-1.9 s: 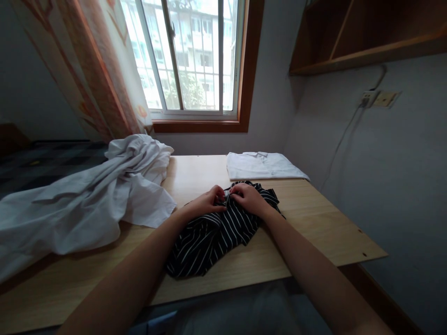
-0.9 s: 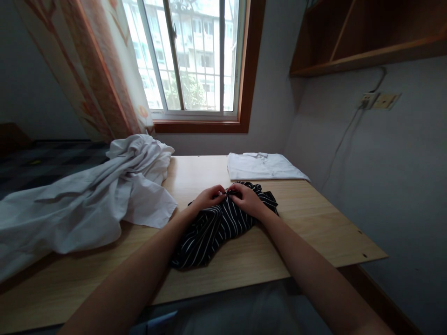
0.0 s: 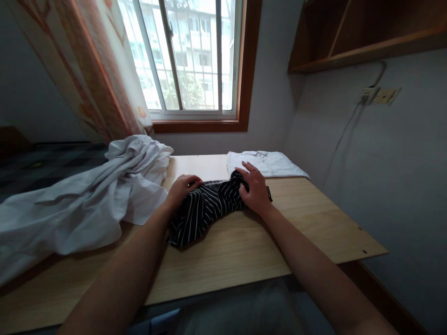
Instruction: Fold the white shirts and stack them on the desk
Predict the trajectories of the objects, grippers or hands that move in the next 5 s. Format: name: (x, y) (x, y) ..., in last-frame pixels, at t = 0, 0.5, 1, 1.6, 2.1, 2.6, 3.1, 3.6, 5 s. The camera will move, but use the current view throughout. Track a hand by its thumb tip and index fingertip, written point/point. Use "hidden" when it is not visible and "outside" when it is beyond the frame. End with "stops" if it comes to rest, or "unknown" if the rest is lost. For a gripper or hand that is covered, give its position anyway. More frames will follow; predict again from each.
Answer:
black shirt with white stripes: (213, 204) (222, 207) (226, 201) (227, 200) (227, 199) (226, 199) (226, 199) (215, 198) (225, 219)
left hand: (203, 182)/(202, 185) (228, 198)/(227, 189) (225, 200)/(228, 194) (227, 194)/(229, 191) (227, 192)/(227, 194) (228, 192)/(228, 194) (227, 189)/(228, 191) (198, 170)/(201, 172) (204, 198)/(202, 198)
right hand: (241, 185)/(234, 172) (225, 196)/(222, 194) (233, 182)/(235, 191) (232, 183)/(233, 191) (231, 185)/(232, 193) (231, 184)/(232, 192) (239, 179)/(237, 186) (255, 169)/(251, 177) (248, 201)/(249, 194)

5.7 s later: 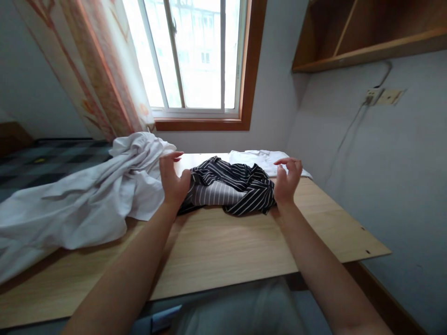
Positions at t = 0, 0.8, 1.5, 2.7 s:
left hand: (185, 169)/(183, 155) (184, 171)/(187, 169) (209, 189)/(210, 183) (245, 208)/(243, 190)
right hand: (281, 167)/(275, 166) (261, 169)/(258, 171) (257, 187)/(260, 176) (262, 163)/(243, 170)

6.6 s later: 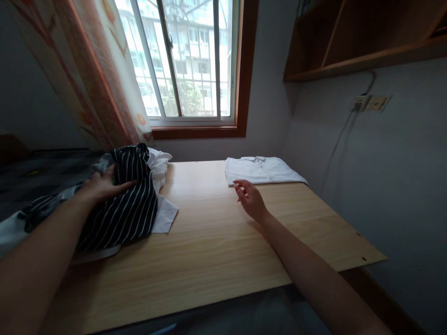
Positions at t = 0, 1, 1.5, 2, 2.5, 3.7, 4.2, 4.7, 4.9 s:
white collared button-up shirt: (263, 171) (263, 171) (253, 171) (211, 192) (210, 202) (215, 237) (209, 236) stops
right hand: (236, 187)/(232, 184) (238, 188)/(240, 177) (238, 182)/(239, 185) (201, 218)/(205, 219) (251, 195)/(249, 188) (224, 195)/(222, 191) (223, 196)/(226, 198) (227, 192)/(228, 196) (227, 192)/(228, 196)

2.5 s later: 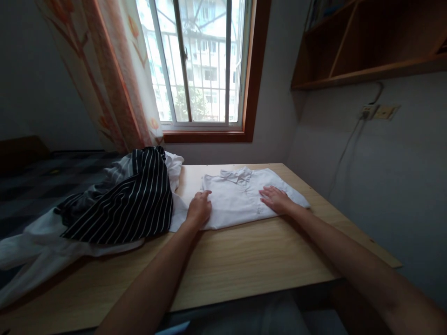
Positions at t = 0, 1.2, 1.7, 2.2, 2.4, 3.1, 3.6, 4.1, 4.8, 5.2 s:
white collared button-up shirt: (244, 197) (239, 234) stops
left hand: (207, 202)/(211, 192) (231, 200)/(231, 193) (231, 199)/(236, 197) unknown
right hand: (262, 198)/(259, 191) (236, 197)/(233, 193) (236, 197)/(238, 199) (240, 193)/(241, 197) (240, 194)/(241, 197) (238, 195)/(238, 198) (238, 196)/(238, 198) (251, 184)/(253, 187) stops

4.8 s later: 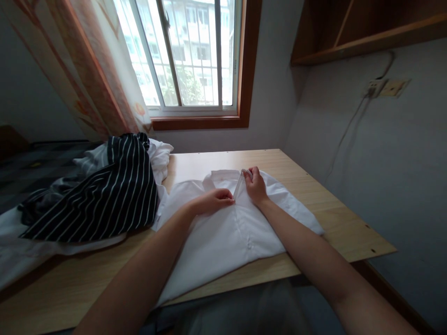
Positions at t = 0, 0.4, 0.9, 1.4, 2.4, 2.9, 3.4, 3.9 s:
white collared button-up shirt: (231, 228) (231, 228) (231, 228) (233, 227) (228, 188) stops
right hand: (245, 171)/(248, 175) (244, 172)/(247, 175) (242, 173)/(245, 176) (254, 166)/(258, 170) (238, 184)/(227, 181) (238, 199)/(234, 198) (239, 192)/(241, 200) (239, 188)/(242, 197)

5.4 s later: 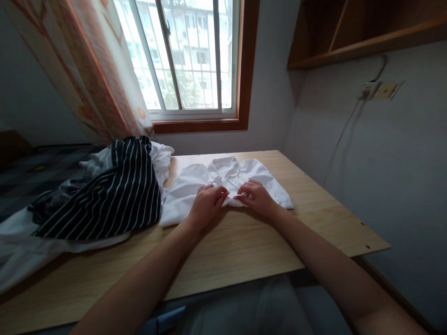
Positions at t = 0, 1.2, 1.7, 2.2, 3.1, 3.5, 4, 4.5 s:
white collared button-up shirt: (226, 186) (230, 179) (237, 182) (233, 238) (230, 232) stops
left hand: (227, 193)/(227, 197) (199, 182)/(196, 176) (208, 175)/(208, 188) (192, 176)/(190, 167) (218, 190)/(221, 188) (222, 190)/(227, 190) (225, 191)/(230, 191) (227, 191)/(228, 191)
right hand: (233, 198)/(239, 199) (255, 199)/(247, 185) (305, 144)/(314, 147) (281, 162)/(281, 160) (230, 191)/(224, 189) (231, 188)/(230, 190) (231, 184)/(231, 186) (231, 184)/(232, 185)

